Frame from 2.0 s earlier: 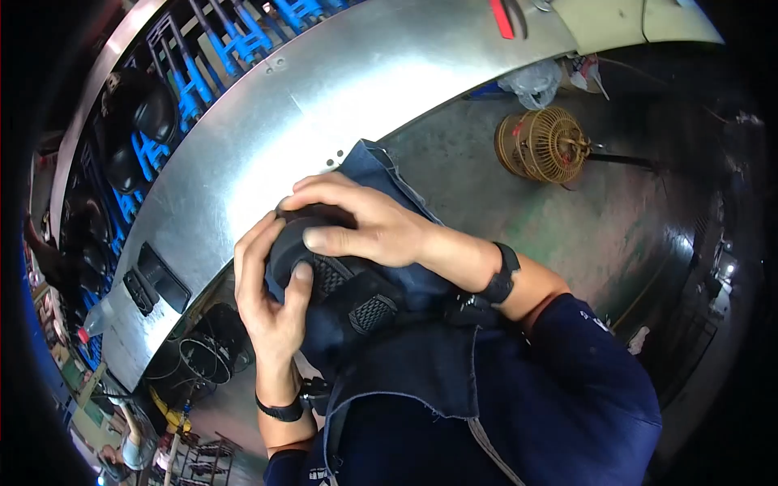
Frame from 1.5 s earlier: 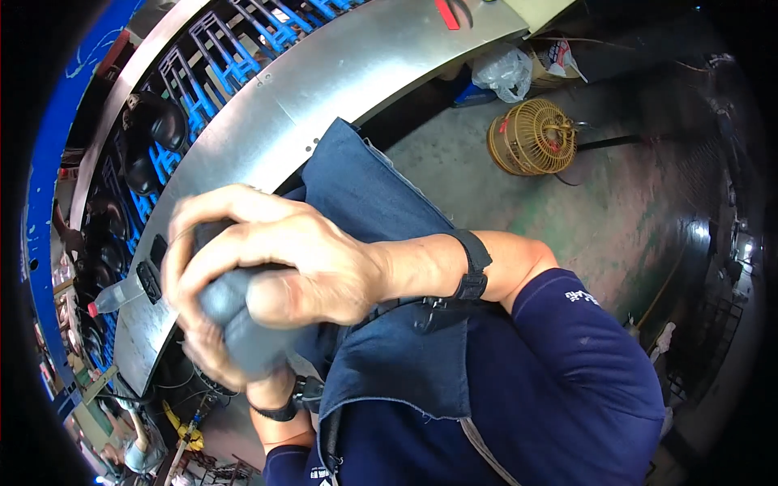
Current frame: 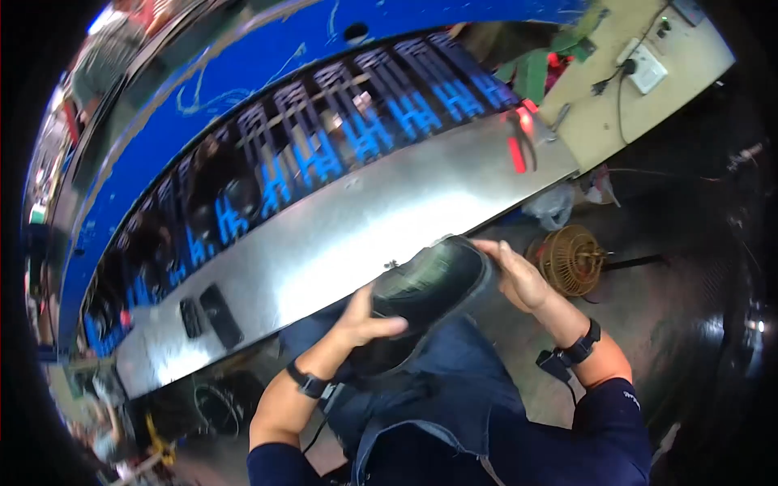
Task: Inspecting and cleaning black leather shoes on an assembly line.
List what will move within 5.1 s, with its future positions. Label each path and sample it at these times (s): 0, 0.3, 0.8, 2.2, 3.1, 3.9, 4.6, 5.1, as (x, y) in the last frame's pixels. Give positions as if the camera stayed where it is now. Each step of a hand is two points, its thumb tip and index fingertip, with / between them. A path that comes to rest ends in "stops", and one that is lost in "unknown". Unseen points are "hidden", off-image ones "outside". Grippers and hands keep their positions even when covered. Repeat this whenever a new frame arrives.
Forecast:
black leather shoe: (419, 298) (307, 182) (279, 162) stops
left hand: (406, 327)/(408, 274) (293, 144)/(291, 148) (307, 217)/(293, 200) (283, 226)/(272, 212) stops
right hand: (504, 242)/(471, 245) (674, 92)/(678, 74) (684, 85)/(680, 59) (421, 173)/(430, 155) (425, 172)/(433, 156) (427, 171)/(435, 156) stops

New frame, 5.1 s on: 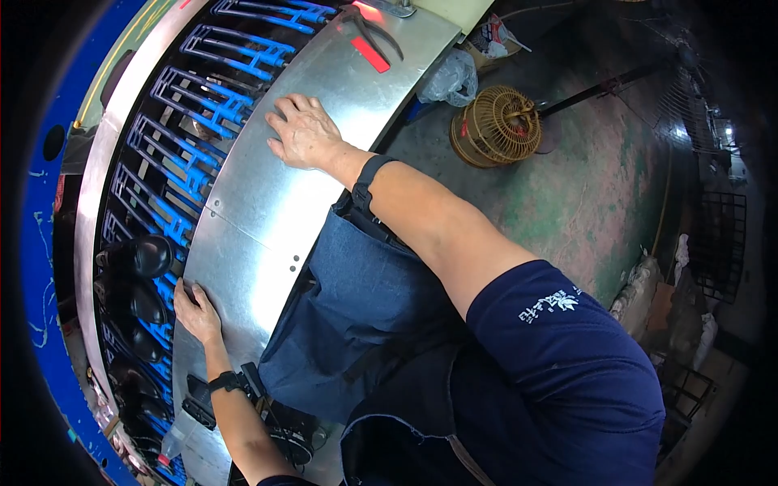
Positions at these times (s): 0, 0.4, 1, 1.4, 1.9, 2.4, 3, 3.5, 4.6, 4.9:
black leather shoe: hidden hidden hidden hidden (265, 44) (236, 212) (286, 388) (381, 415) (379, 435) (382, 465)
black rubber sole: hidden hidden hidden hidden hidden (86, 399) (227, 471) (306, 390) (307, 437) (315, 431)
right hand: (272, 142)/(273, 117) (275, 140)/(273, 114) (281, 115)/(276, 89) outside (274, 46)/(281, 28) (308, 205)/(309, 183) (233, 391)/(199, 373) (331, 431)/(304, 398) (397, 429)/(371, 424) (404, 435)/(376, 422)

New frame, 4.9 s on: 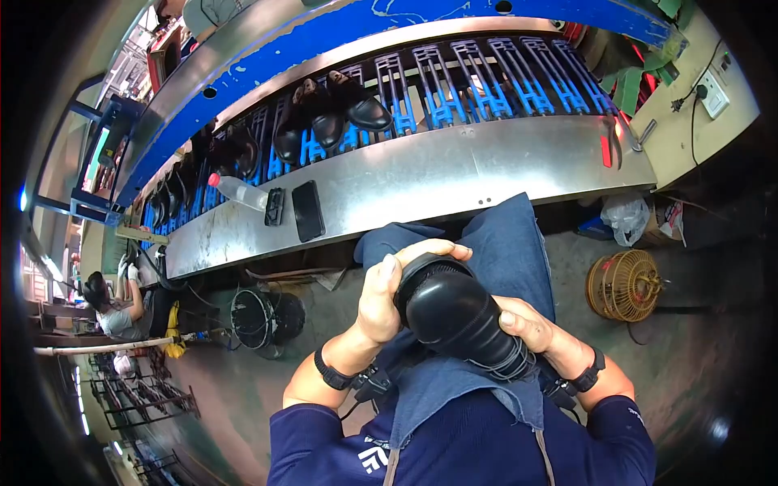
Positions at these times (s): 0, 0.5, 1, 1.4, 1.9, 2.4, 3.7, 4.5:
black leather shoe: (462, 318) (459, 318) (458, 313) (461, 317) (459, 315) (460, 314) (440, 273) (453, 235)
black rubber sole: (419, 267) (421, 272) (415, 274) (418, 273) (419, 277) (435, 269) (430, 195) (463, 286)
left hand: (385, 254)/(450, 243) (384, 264)/(451, 255) (381, 264)/(445, 250) (387, 260)/(446, 247) (386, 269)/(450, 258) (446, 317)/(420, 245) (397, 220)/(426, 225) (454, 281)/(438, 244)
right hand: (499, 314)/(463, 309) (497, 310)/(465, 309) (497, 309)/(473, 316) (498, 312)/(472, 316) (496, 311)/(472, 316) (492, 311)/(473, 316) (475, 322)/(469, 283) (448, 229)/(454, 195)

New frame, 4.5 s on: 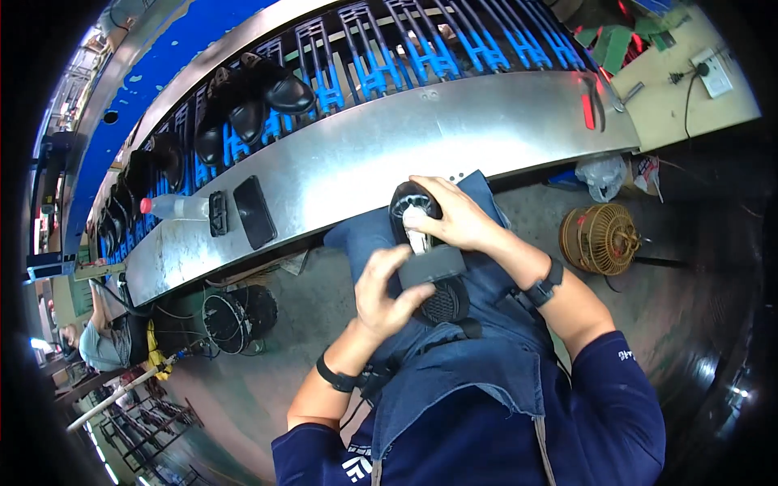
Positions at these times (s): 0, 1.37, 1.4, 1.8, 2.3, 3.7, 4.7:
black leather shoe: (419, 225) (379, 262) (382, 260) (378, 268) (448, 274) hidden (311, 63)
black rubber sole: (438, 279) (408, 298) (406, 312) (372, 197) (504, 294) hidden hidden
left hand: (430, 286)/(406, 250) (419, 309)/(414, 290) (412, 308)/(409, 290) (351, 249)/(373, 230) (413, 294)/(423, 278) (400, 133)/(396, 105) (454, 77)/(472, 51)
right hand: (413, 218)/(415, 175) (439, 230)/(414, 230) (467, 217)/(431, 214) (380, 257)/(384, 188) (546, 243)/(519, 233) (583, 42)/(591, 43) (533, 147)/(545, 135)

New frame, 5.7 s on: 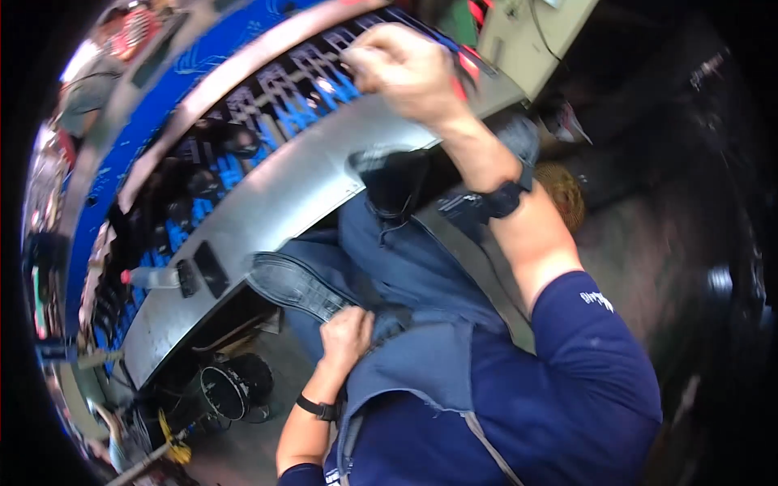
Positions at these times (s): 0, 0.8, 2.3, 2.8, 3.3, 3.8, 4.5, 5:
black leather shoe: (391, 182) (430, 260) (399, 245) (348, 298) (328, 328) (325, 326) (334, 312) (380, 268)
black rubber sole: (306, 289) (299, 282) (303, 298) (278, 296) (289, 299) (290, 297) (325, 271) (345, 258)
left hand: (371, 316)/(361, 320) (388, 321)/(369, 302) (229, 267)/(251, 241) (218, 278)/(273, 250) (241, 313)/(300, 267) (243, 312)/(298, 266) (337, 319)/(295, 267) (379, 282)/(312, 213)
right hand: (353, 56)/(357, 63) (333, 246)/(338, 221) (405, 219)/(378, 239) (376, 274)/(344, 273) (372, 294)/(346, 296) (366, 291)/(346, 298) (375, 283)/(358, 296) (387, 233)/(357, 244)

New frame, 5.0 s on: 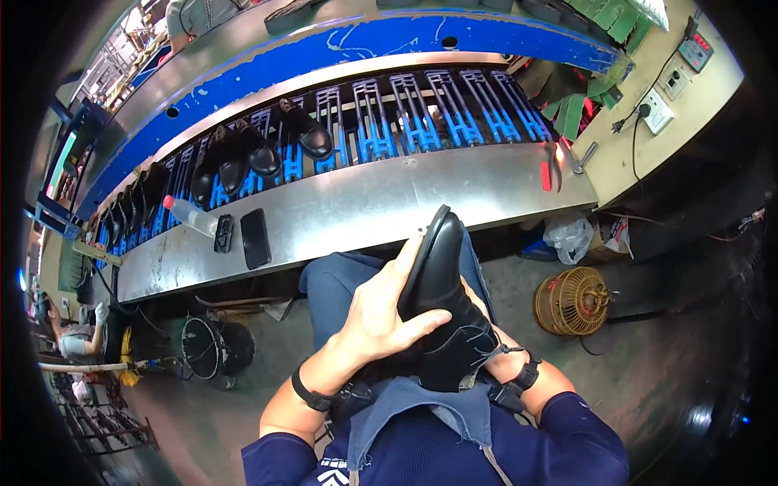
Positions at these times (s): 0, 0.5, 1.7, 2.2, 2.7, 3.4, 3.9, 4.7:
black leather shoe: (447, 304) (403, 283) (386, 284) (398, 261) (397, 243) (389, 271) (389, 262) (453, 312)
black rubber sole: (413, 282) (381, 211) (354, 283) (408, 301) (405, 271) (386, 299) (398, 165) (484, 312)
left hand: (443, 315)/(412, 232) (416, 292)/(372, 239) (357, 234)/(388, 241) (401, 291)/(383, 261) (399, 264)/(384, 243) (358, 263)/(370, 236) (333, 226)/(344, 190) (397, 347)/(395, 301)
right hand: (454, 275)/(422, 273) (438, 278)/(413, 281) (410, 335)/(381, 322) (390, 260)/(388, 226) (411, 264)/(412, 235) (393, 272)/(375, 252) (405, 203)/(408, 170) (496, 294)/(477, 291)

